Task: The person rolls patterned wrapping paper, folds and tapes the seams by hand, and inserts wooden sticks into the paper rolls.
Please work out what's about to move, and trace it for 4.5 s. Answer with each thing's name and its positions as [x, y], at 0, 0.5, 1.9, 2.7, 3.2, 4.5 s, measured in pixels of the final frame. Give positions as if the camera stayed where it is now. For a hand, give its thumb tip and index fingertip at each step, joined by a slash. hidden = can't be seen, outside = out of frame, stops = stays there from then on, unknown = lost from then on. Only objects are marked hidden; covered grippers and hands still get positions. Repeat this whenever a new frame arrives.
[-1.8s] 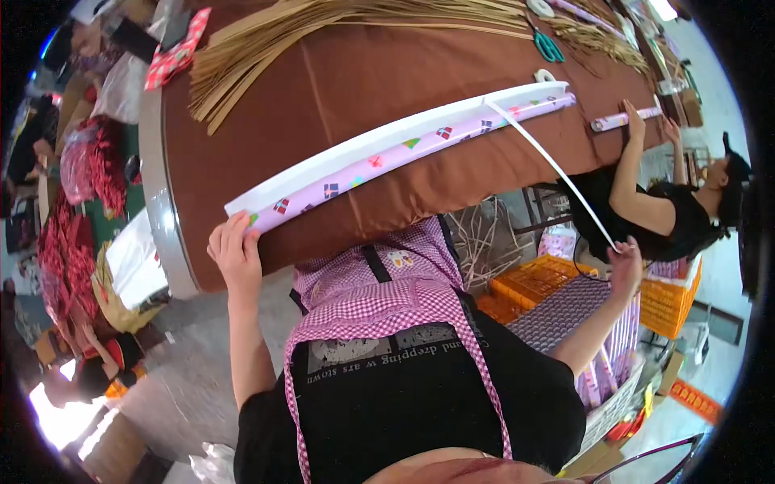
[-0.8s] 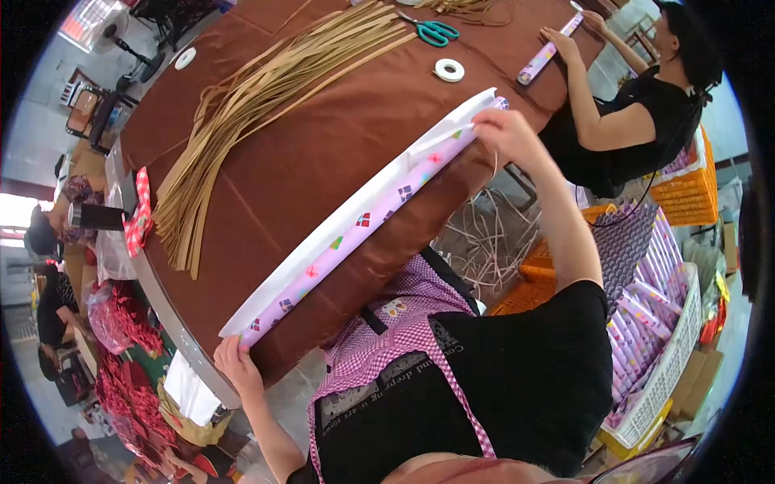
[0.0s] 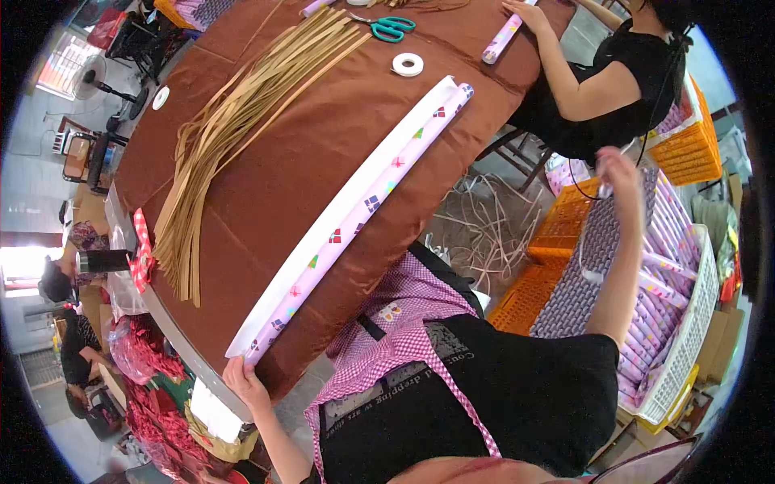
lilac patterned wrapping paper roll: [345, 225] [344, 227] hidden [330, 248] [292, 283] [282, 295]
right hand: [608, 162]/[601, 152] [520, 144]/[515, 137] unknown

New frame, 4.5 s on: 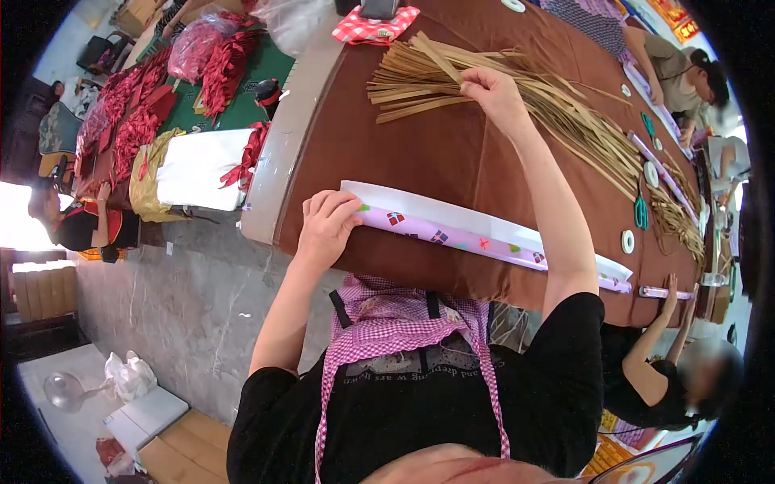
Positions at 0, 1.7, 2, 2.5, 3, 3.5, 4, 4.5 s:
lilac patterned wrapping paper roll: [490, 241] [493, 245] [482, 240] [452, 231] [481, 238] [480, 236] [486, 236] [489, 237]
long flat tan strip: [533, 106] hidden [507, 285] [478, 272] [469, 224] stops
left hand: [358, 220]/[358, 205] [357, 217]/[361, 202] [357, 216]/[358, 203] [363, 218]/[364, 204] [380, 238]/[379, 223] [366, 223]/[359, 213] [357, 210]/[355, 208] [355, 205]/[353, 208]

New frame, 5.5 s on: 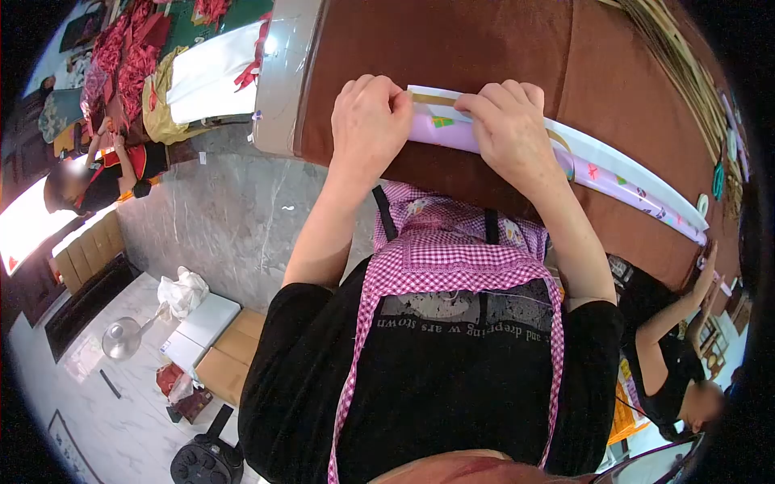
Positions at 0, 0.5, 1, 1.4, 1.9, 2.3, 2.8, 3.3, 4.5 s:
long flat tan strip: [562, 142] [563, 141] [564, 141] [568, 145] [567, 144] [574, 152] [600, 158] [608, 159] [598, 149]
left hand: [398, 97]/[393, 101] [400, 94]/[391, 97] [397, 94]/[385, 100] [405, 104]/[404, 92] [452, 140]/[459, 111] [449, 139]/[451, 114] [450, 141]/[453, 117] [452, 141]/[453, 115] [459, 136]/[454, 114]
right hand: [481, 113]/[467, 106] [480, 111]/[465, 104] [480, 113]/[467, 104] [479, 110]/[466, 105] [475, 117]/[467, 106] [498, 119]/[490, 112] [616, 162]/[606, 150] [618, 164]/[612, 155] [612, 157]/[608, 154]

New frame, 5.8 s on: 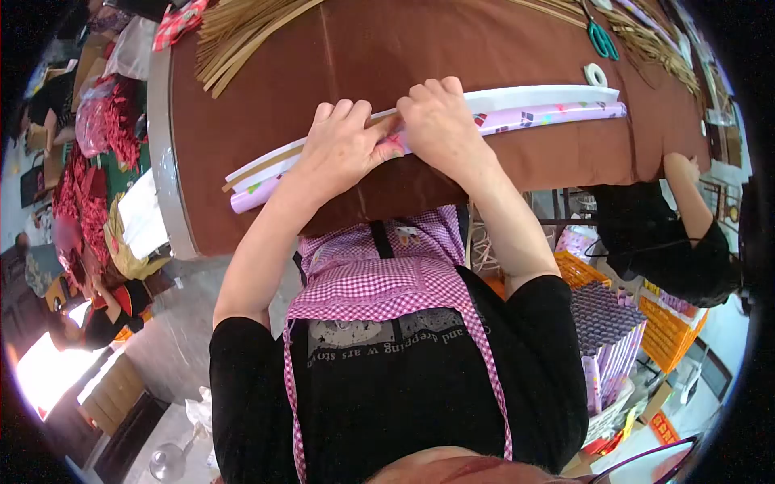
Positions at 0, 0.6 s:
lilac patterned wrapping paper roll: [475, 121] [428, 131]
long flat tan strip: [390, 122] [422, 109]
right hand: [410, 117]/[410, 115] [461, 97]/[454, 96]

